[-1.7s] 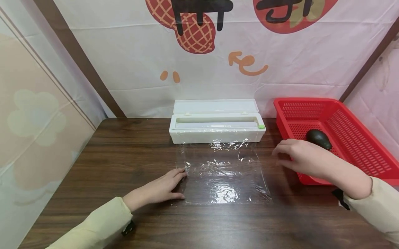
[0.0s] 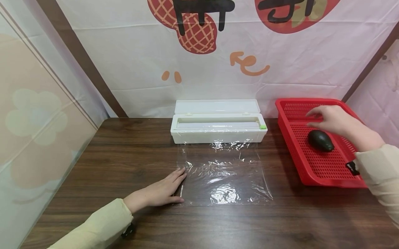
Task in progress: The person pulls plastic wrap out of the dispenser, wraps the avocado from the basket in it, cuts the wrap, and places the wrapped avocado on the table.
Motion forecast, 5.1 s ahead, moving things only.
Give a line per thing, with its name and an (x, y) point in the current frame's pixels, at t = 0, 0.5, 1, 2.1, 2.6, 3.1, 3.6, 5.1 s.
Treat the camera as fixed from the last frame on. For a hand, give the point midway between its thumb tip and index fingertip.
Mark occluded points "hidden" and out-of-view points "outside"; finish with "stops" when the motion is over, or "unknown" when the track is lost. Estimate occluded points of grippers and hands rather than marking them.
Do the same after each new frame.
dark green avocado: (320, 140) (320, 140) (320, 140) (320, 140) (320, 140) (320, 140) (321, 133) (321, 121)
right hand: (299, 122) (300, 121) (304, 124) (306, 136) (305, 138) (305, 137) (305, 131) (308, 122)

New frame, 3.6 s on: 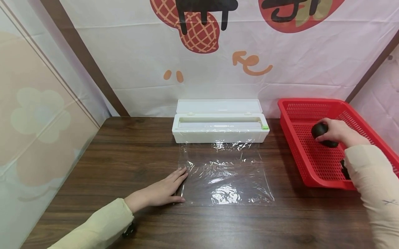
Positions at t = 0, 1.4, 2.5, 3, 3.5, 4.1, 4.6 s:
dark green avocado: (324, 134) (324, 122) (317, 117) (311, 117) (303, 117) (295, 119) (287, 120)
right hand: (308, 131) (311, 123) (304, 120) (298, 120) (291, 120) (282, 124) (275, 125)

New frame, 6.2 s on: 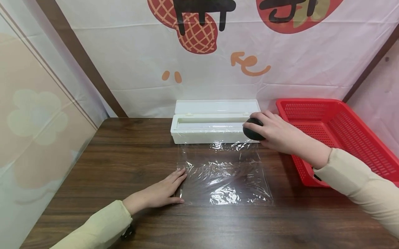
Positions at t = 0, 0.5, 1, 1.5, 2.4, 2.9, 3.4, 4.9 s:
dark green avocado: (254, 129) (245, 135) (238, 142) (231, 147) (223, 160) (219, 167) (218, 171) (218, 172)
right hand: (244, 133) (234, 139) (226, 146) (219, 151) (212, 165) (210, 171) (207, 173) (208, 173)

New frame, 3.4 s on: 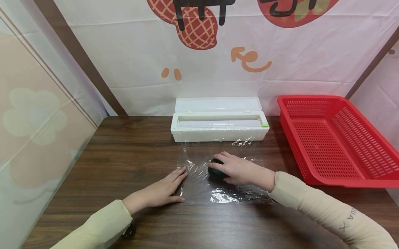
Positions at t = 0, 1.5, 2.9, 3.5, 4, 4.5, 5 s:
right hand: (208, 172) (208, 171) (248, 183) (262, 203) (262, 202) (261, 199) (260, 193)

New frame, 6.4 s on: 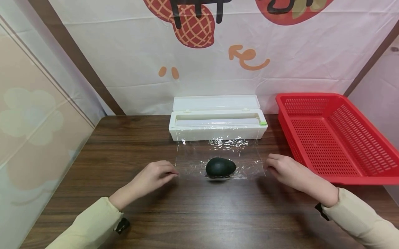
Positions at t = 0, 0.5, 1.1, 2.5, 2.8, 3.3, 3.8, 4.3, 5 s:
left hand: (169, 174) (168, 169) (170, 164) (173, 162) (175, 164) (179, 164) (180, 169) (178, 167) (190, 159)
right hand: (259, 168) (259, 163) (257, 163) (246, 163) (246, 164) (247, 166) (246, 168) (246, 166) (232, 156)

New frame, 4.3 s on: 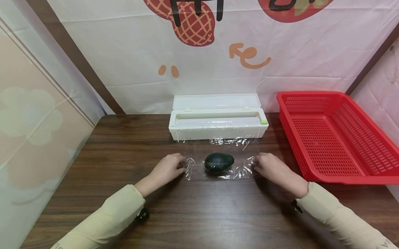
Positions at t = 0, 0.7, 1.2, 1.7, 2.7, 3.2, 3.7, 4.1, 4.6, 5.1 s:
left hand: (178, 166) (190, 158) (202, 159) (209, 161) (208, 162) (208, 164) (208, 164) (208, 163) (207, 167) (207, 168)
right hand: (246, 165) (232, 155) (220, 159) (216, 161) (216, 163) (216, 165) (216, 165) (217, 165) (219, 168) (218, 168)

